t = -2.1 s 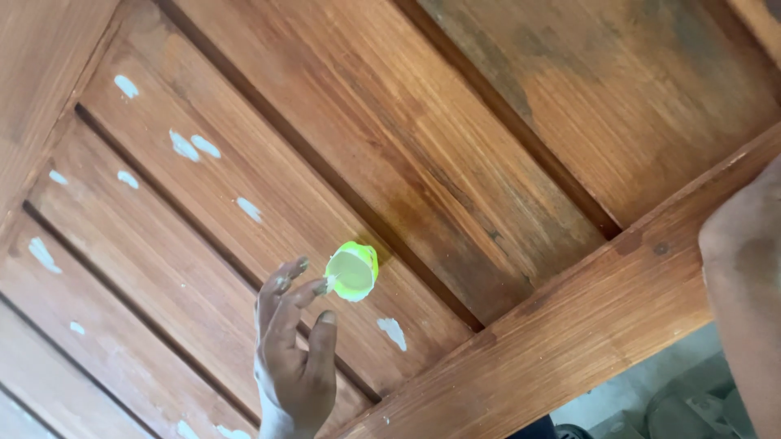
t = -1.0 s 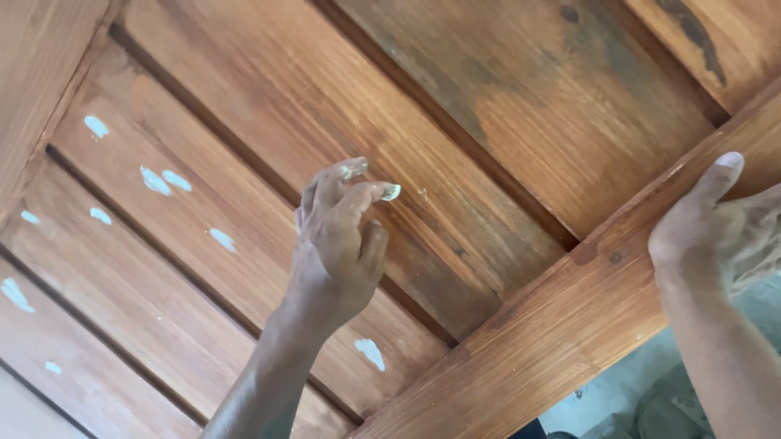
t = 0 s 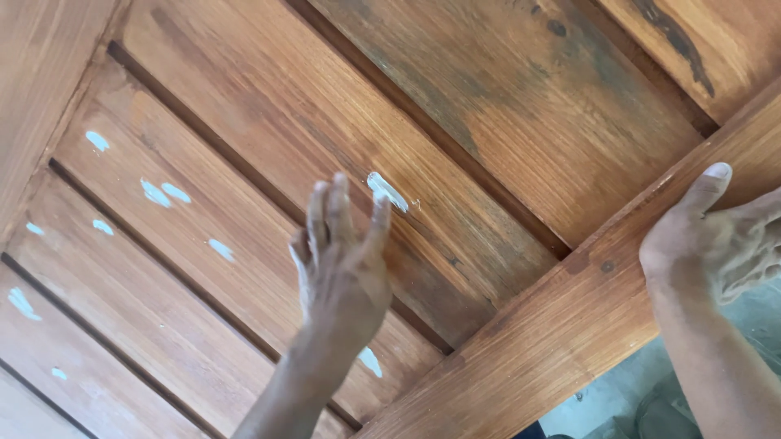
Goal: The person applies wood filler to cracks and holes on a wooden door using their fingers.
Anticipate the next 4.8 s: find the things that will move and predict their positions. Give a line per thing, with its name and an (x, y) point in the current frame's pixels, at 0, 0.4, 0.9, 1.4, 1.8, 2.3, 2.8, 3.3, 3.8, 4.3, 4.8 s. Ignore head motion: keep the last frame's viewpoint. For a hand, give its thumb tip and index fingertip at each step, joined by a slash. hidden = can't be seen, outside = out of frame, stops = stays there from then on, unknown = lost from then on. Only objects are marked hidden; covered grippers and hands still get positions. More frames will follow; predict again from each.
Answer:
left hand: (358, 251)/(378, 195) (358, 240)/(386, 188) (371, 270)/(384, 219) (379, 286)/(405, 220) (366, 234)/(380, 204) (385, 287)/(403, 222) (374, 275)/(396, 207) (367, 276)/(382, 205) (361, 280)/(385, 208) (377, 272)/(398, 206) (364, 260)/(396, 192)

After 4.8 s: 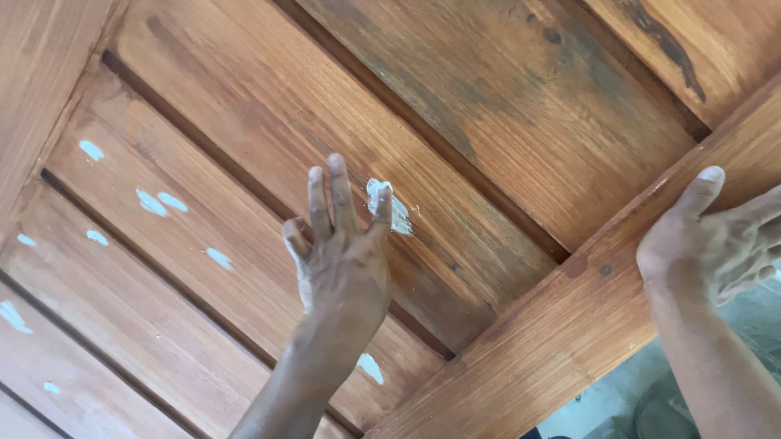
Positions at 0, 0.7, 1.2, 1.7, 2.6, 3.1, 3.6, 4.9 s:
left hand: (355, 254)/(388, 185) (355, 280)/(382, 216) (369, 284)/(393, 219) (326, 353)/(325, 312) (335, 363)/(334, 325) (327, 370)/(341, 332) (412, 286)/(419, 237) (418, 278)/(427, 223)
right hand: (705, 171)/outside (703, 169)/outside (699, 166)/outside (733, 159)/(771, 187) (720, 153)/outside unknown

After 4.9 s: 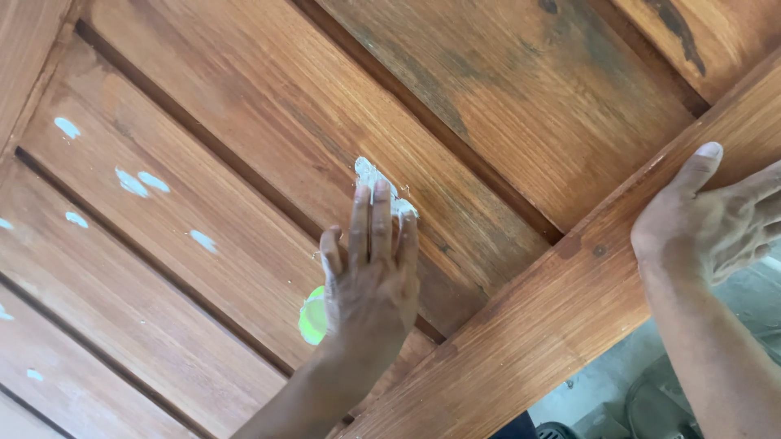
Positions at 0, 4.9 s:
left hand: (396, 262)/(407, 207) outside

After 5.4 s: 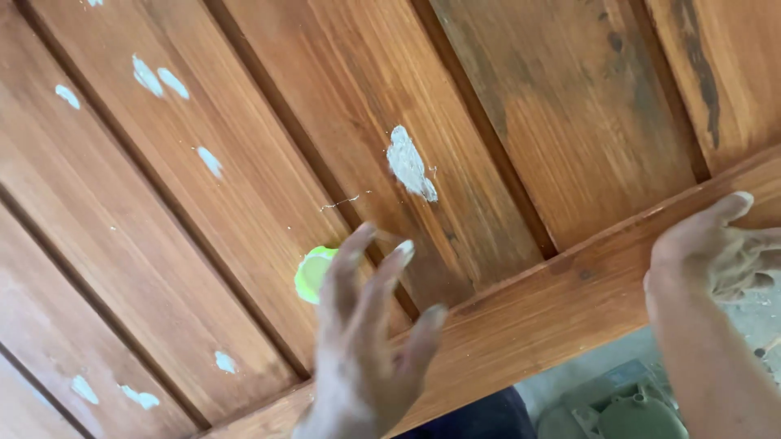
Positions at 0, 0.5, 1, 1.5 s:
left hand: (430, 308)/(396, 250) (451, 247)/(421, 197) (452, 254)/(429, 205) (460, 260)/(436, 213)
right hand: (745, 199)/outside (735, 202)/outside (735, 198)/outside (728, 201)/outside

